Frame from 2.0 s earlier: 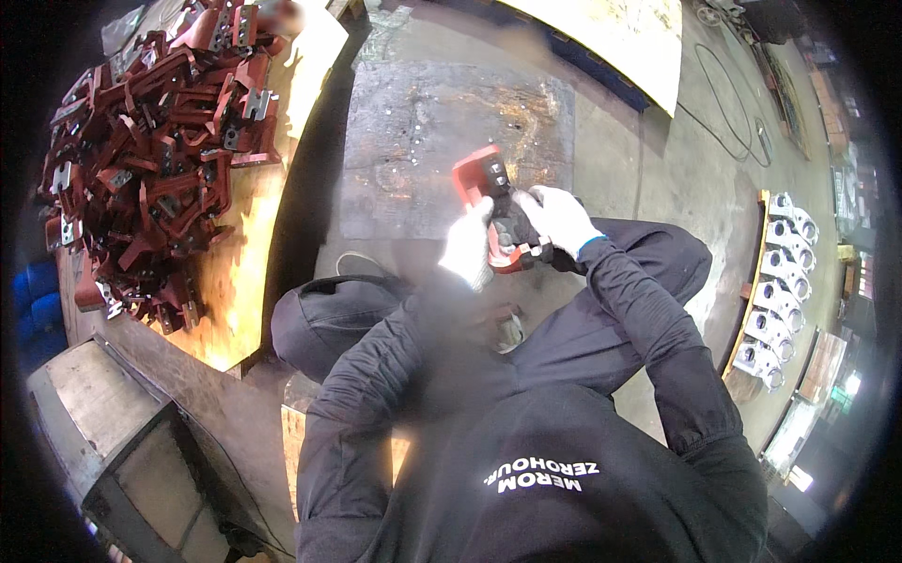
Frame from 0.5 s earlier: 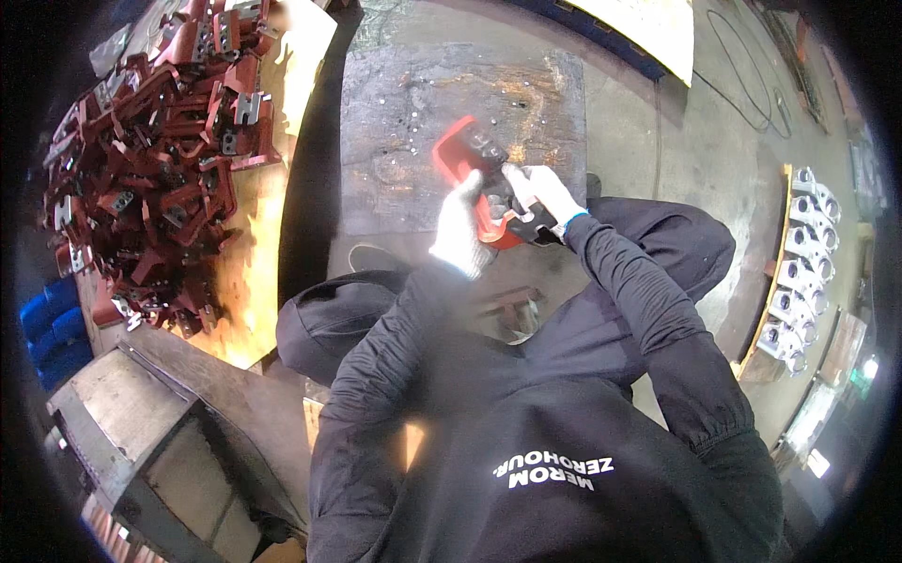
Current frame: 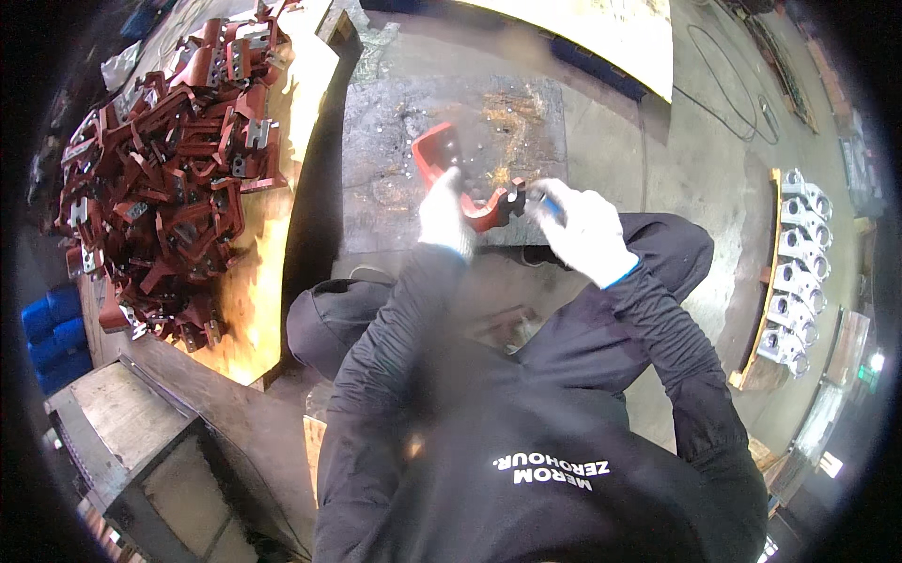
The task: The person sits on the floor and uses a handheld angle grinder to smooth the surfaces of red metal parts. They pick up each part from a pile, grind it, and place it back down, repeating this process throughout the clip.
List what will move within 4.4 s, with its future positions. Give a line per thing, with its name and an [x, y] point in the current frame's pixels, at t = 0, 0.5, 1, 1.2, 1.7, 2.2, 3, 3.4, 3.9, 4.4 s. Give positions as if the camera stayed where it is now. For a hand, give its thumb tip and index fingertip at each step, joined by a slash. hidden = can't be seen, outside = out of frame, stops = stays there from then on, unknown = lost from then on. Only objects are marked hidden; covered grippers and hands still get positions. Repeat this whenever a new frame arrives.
red metal bracket: [448, 186] [449, 186] [451, 188] [443, 183] [415, 180] [397, 165] [358, 167] [351, 167] [354, 166] [373, 171]
blue-handled deburring tool: [547, 205] [544, 202] [543, 197] [541, 189] [514, 195] [509, 194] [498, 192] [481, 189] [483, 190] [491, 205]
left hand: [457, 172]/[459, 174] [452, 167]/[462, 171] [456, 171]/[462, 174] [451, 167]/[457, 166] [423, 164]/[426, 162] [421, 156]/[413, 162] [385, 148]/[383, 157] [380, 147]/[371, 166] [380, 150]/[370, 174] [392, 153]/[392, 167]
right hand: [537, 207]/[542, 191] [536, 207]/[544, 188] [538, 199]/[545, 184] [540, 189]/[543, 174] [512, 201]/[518, 181] [499, 212]/[505, 199] [486, 201]/[488, 169] [464, 199]/[472, 168] [467, 199]/[476, 170] [493, 200]/[506, 193]

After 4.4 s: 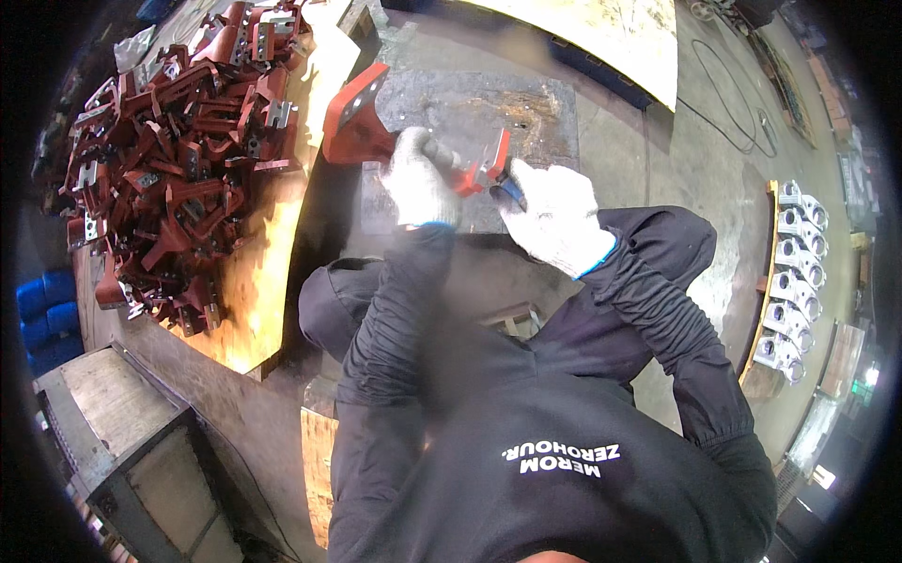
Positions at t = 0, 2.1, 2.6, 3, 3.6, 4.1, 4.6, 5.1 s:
red metal bracket: [400, 149] [409, 547] [409, 547] hidden hidden hidden hidden hidden
red metal bracket: hidden hidden hidden [88, 209] [65, 204] [374, 144] [482, 197] [482, 200]
blue-handled deburring tool: [510, 190] [595, 130] [610, 143] [609, 143] [598, 139] [450, 197] [531, 208] [569, 226]
left hand: [422, 131]/[422, 145] [373, 497]/[371, 498] [198, 258]/[196, 264] [92, 214]/[93, 224] [84, 216]/[90, 210] [399, 193]/[427, 186] [473, 221]/[505, 227] [481, 198]/[492, 195]
right hand: [513, 185]/[526, 179] [583, 131]/[583, 123] [593, 145]/[596, 139] [594, 147]/[597, 140] [591, 140]/[595, 131] [448, 211]/[435, 183] [515, 217]/[510, 203] [547, 220]/[541, 214]

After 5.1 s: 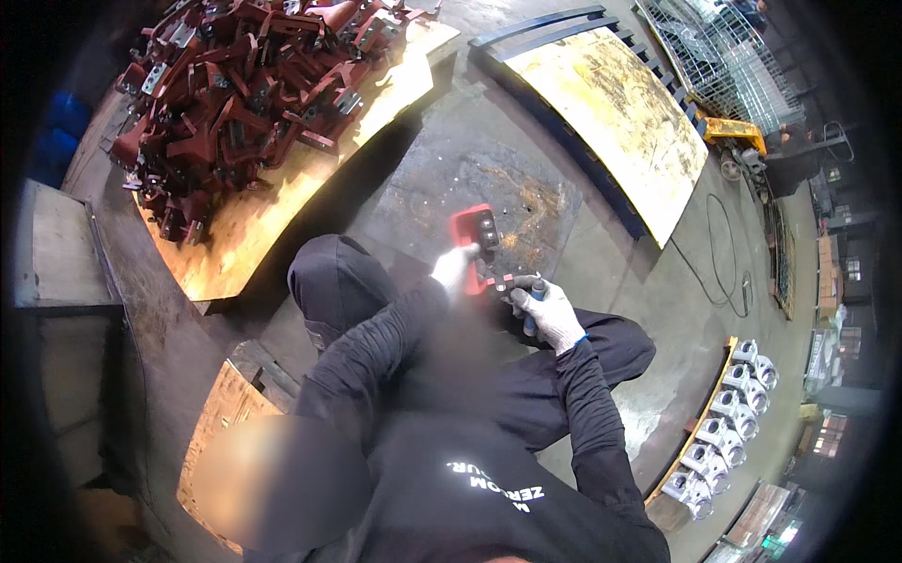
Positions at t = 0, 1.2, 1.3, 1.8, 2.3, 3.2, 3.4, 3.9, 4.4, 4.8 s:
red metal bracket: [474, 253] [474, 274] [473, 275] [481, 272] [475, 267] [472, 273] [472, 270] [475, 262] stops
blue-handled deburring tool: [536, 298] [495, 254] [494, 254] [516, 254] [514, 251] [509, 263] [506, 263] [512, 252] [489, 263] [512, 263]
left hand: [473, 251]/[483, 253] [486, 265]/[482, 275] [486, 266]/[482, 275] [485, 261]/[485, 271] [484, 249]/[488, 268] [485, 255]/[483, 275] [482, 251]/[484, 273] [480, 242]/[488, 261] stops
right hand: [520, 286]/[516, 281] [488, 250]/[493, 264] [485, 248]/[491, 265] [501, 254]/[505, 257] [508, 250]/[522, 252] [496, 267]/[507, 267] [497, 261]/[507, 264] [509, 256]/[522, 255] [484, 258]/[485, 277] [502, 258]/[502, 273]

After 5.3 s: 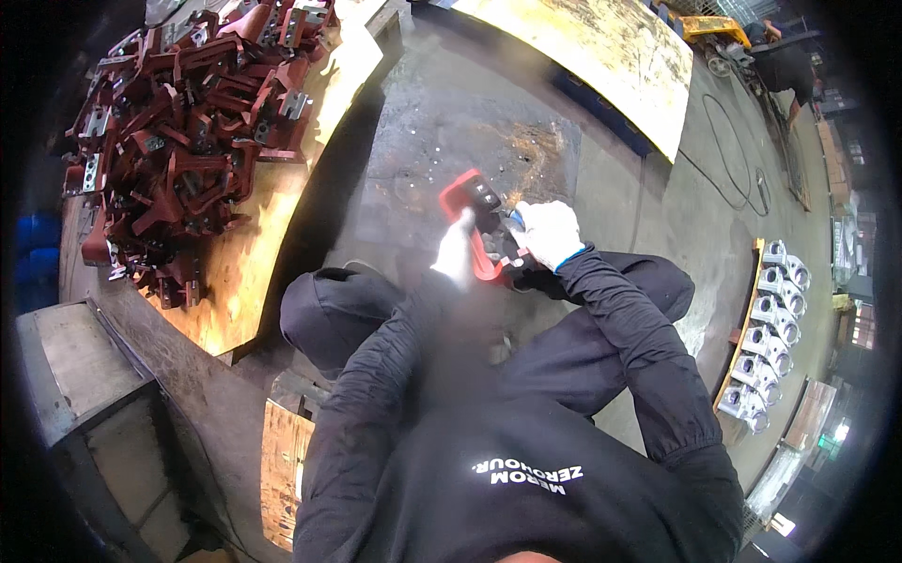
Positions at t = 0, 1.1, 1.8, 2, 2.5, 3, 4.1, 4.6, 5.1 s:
red metal bracket: [472, 225] [459, 221] [411, 143] [417, 150] [411, 153] [416, 152] [389, 124] [383, 128] [353, 122]
blue-handled deburring tool: [517, 218] hidden [521, 190] [518, 173] [515, 170] [520, 167] [506, 185] [508, 187] [476, 145]
left hand: [468, 209]/[489, 210] [479, 218]/[485, 219] [411, 118]/[419, 116] [416, 118]/[417, 118] [411, 120]/[416, 121] [419, 124]/[419, 123] [402, 97]/[420, 84] [401, 100]/[390, 121] [372, 100]/[376, 107]
right hand: [512, 225]/[526, 219] [493, 230]/[494, 226] [514, 196]/[515, 167] [507, 178]/[511, 150] [505, 173]/[509, 147] [513, 172]/[517, 153] [524, 188]/[522, 181] [510, 172]/[507, 159] [467, 148]/[468, 122]

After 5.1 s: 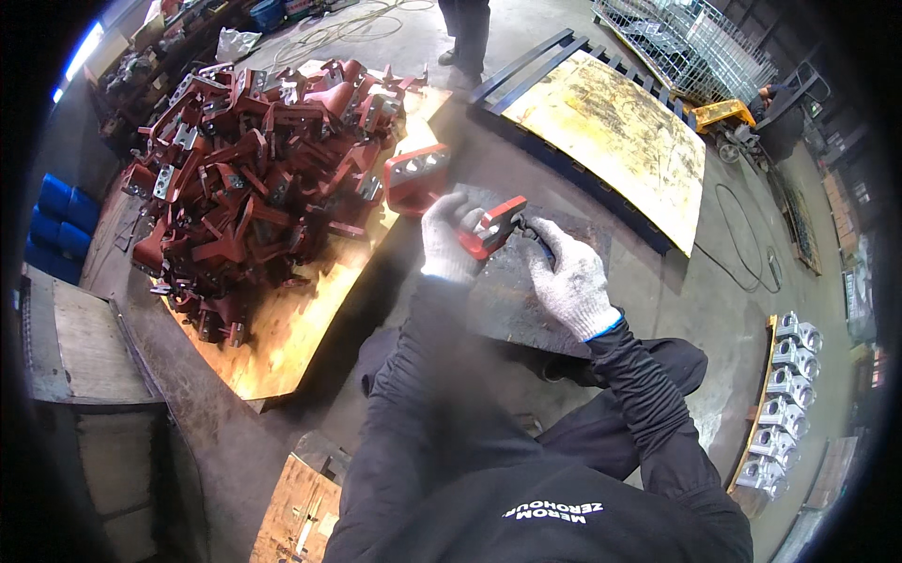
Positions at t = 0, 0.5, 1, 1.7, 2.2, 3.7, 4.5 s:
red metal bracket: [440, 214] [437, 216] [442, 215] [455, 223] [450, 230] [513, 229] [524, 286]
blue-handled deburring tool: [540, 245] [541, 249] [539, 253] [535, 258] [527, 272] [578, 286] [568, 294]
left hand: [457, 198]/[460, 204] [460, 197]/[452, 211] [461, 198]/[449, 214] [464, 204]/[461, 220] [469, 220]/[464, 233] [513, 236]/[502, 212] [506, 283]/[502, 275]
right hand: [533, 247]/[534, 226] [536, 251]/[537, 231] [532, 253]/[532, 233] [529, 256]/[530, 242] [521, 276]/[533, 264] [576, 237]/[560, 243] [551, 290]/[551, 289]

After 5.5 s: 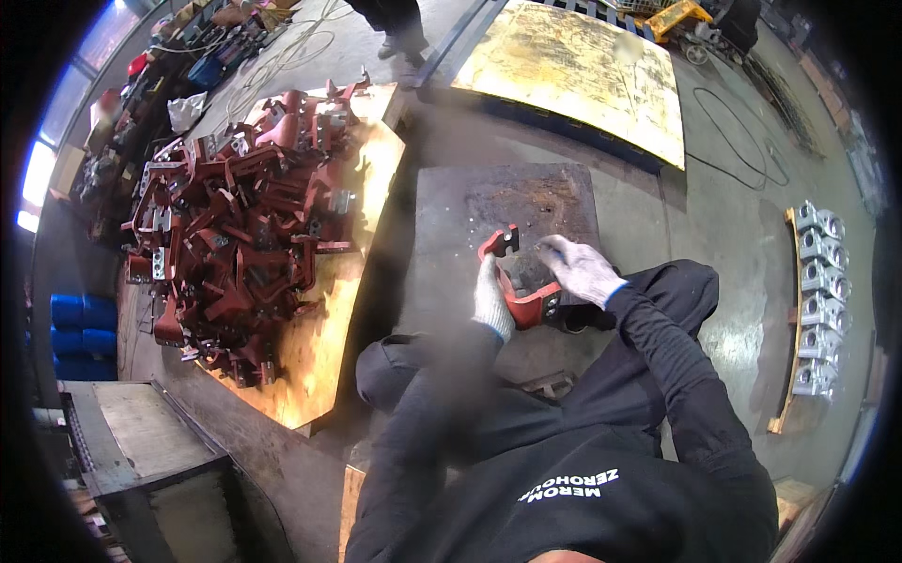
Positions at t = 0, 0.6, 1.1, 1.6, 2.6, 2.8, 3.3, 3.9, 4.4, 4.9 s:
red metal bracket: [505, 287] [508, 291] [506, 292] [507, 296] [498, 294] [492, 258] [467, 258] [460, 252] [462, 255] [475, 259]
blue-handled deburring tool: [552, 253] [527, 248] [528, 249] [528, 262] [552, 223] [556, 239] [516, 207] [502, 207] stops
left hand: [503, 257]/[505, 240] [492, 263]/[509, 264] [491, 266]/[508, 272] [491, 268]/[504, 275] [496, 263]/[509, 262] [465, 227]/[488, 207] [444, 220]/[483, 200] [521, 240]/[471, 186] [536, 270]/[474, 196] [541, 270]/[465, 199]
right hand: [548, 254]/[550, 242] [521, 249]/[529, 241] [524, 251]/[535, 248] [519, 262]/[534, 269] [543, 225]/[546, 235] [547, 236]/[550, 230] [505, 209]/[514, 202] [492, 209]/[501, 202] [486, 211]/[493, 212] [488, 219]/[500, 218]

